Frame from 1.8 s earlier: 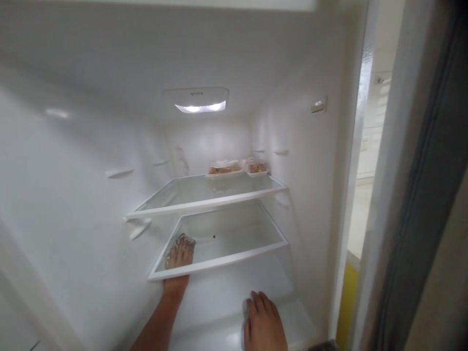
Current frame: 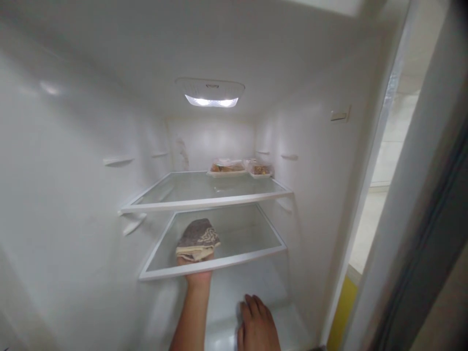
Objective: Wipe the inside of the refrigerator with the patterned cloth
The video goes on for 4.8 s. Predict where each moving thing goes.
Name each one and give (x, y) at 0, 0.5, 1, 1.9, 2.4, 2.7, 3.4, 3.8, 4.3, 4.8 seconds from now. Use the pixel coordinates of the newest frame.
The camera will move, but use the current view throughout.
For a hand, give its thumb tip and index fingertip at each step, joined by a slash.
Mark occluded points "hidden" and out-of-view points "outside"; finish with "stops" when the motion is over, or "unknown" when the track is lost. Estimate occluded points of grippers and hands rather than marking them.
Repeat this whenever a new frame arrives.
patterned grey and beige cloth: (197, 241) (231, 223) (255, 237) (199, 242) (239, 238) (215, 282) (200, 281) (199, 291) (199, 271) (187, 315)
left hand: (202, 239)/(211, 229) (224, 219)/(230, 211) (245, 242)/(247, 232) (183, 247)/(187, 229) (229, 241)/(232, 231) (204, 289)/(207, 269) (192, 279)/(194, 272) (189, 286)/(193, 278) (191, 266)/(196, 250) (174, 304)/(182, 293)
right hand: (242, 326)/(239, 305) (242, 321)/(239, 303) (246, 315)/(238, 298) (243, 325)/(239, 305) stops

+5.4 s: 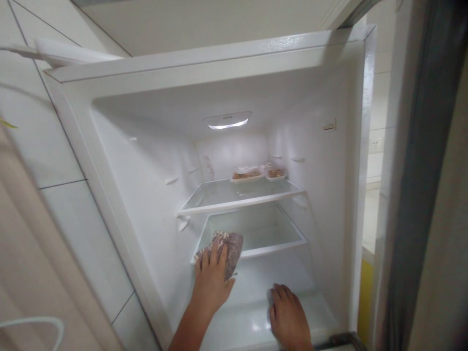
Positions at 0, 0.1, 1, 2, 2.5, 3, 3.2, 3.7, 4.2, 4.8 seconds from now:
patterned grey and beige cloth: (222, 252) (226, 247) (201, 235) hidden hidden (176, 247) (185, 234) (222, 221) (250, 231) (234, 233)
left hand: (227, 273)/(224, 247) (242, 267)/(235, 242) (210, 250)/(220, 242) unknown
right hand: (276, 306)/(270, 292) (276, 307)/(270, 292) (277, 308)/(270, 293) (273, 311)/(269, 294) (274, 311)/(269, 295) (274, 308)/(269, 293) (274, 308)/(269, 293) (276, 309)/(268, 293) (260, 235)/(258, 225) (242, 231)/(239, 224)

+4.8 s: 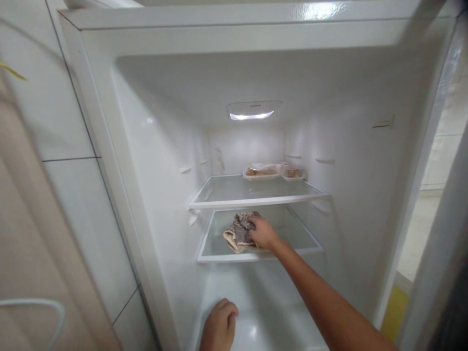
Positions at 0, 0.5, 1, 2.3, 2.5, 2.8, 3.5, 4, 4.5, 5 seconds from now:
patterned grey and beige cloth: (244, 231) (243, 227) (242, 233) (225, 234) (223, 229) (253, 218) (259, 225) (228, 232) (293, 234) (245, 252)
left hand: (229, 315)/(238, 321) (225, 313)/(237, 312) (214, 277)/(222, 256) (219, 276)/(220, 257) (217, 277)/(220, 258) (216, 276)/(221, 259) (218, 273)/(220, 257) (217, 276)/(220, 257) (215, 277)/(221, 256) (209, 275)/(212, 251)
right hand: (253, 231)/(248, 222) (235, 234)/(242, 224) (241, 227)/(245, 226) (211, 240)/(220, 229) (200, 236)/(214, 221) (239, 216)/(244, 210) (243, 224)/(250, 217) (210, 239)/(217, 225) (275, 236)/(277, 225) (230, 266)/(229, 241)

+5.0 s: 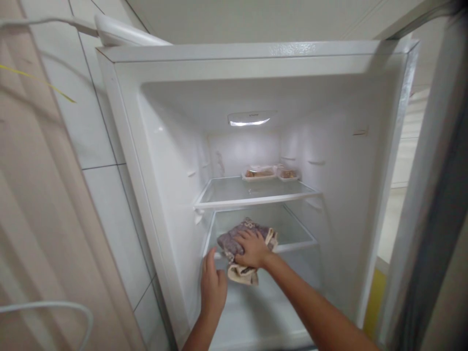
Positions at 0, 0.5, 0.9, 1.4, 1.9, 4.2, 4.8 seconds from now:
patterned grey and beige cloth: (246, 248) (246, 248) (296, 244) (244, 228) hidden hidden (326, 220)
left hand: (215, 270)/(216, 247) (216, 262)/(213, 246) (219, 273)/(224, 252) (222, 266)/(224, 253) (221, 267)/(224, 253) (225, 265)/(225, 248) (224, 267)/(226, 248)
right hand: (234, 261)/(232, 239) (233, 268)/(231, 242) (286, 251)/(280, 230) (230, 233)/(232, 220) unknown

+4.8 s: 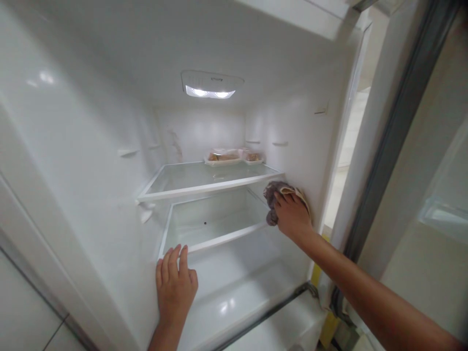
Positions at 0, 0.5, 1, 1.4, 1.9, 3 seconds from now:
patterned grey and beige cloth: (286, 200) (258, 184) (263, 186) (266, 188) (281, 200) (186, 222)
right hand: (278, 213)/(272, 205) (256, 190)/(251, 184) unknown

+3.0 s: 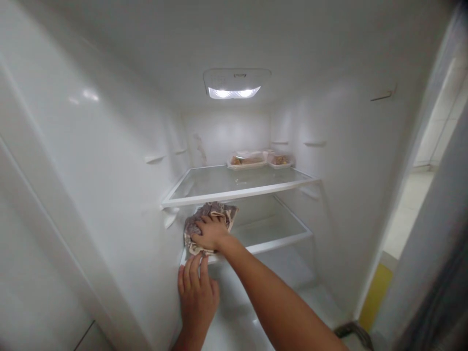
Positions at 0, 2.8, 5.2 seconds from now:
patterned grey and beige cloth: (209, 225) (307, 210) (280, 225)
left hand: (207, 277)/(206, 258) (203, 280)/(206, 254) (197, 288)/(205, 259)
right hand: (190, 238)/(194, 225) (305, 228)/(298, 222) (280, 220)/(259, 211)

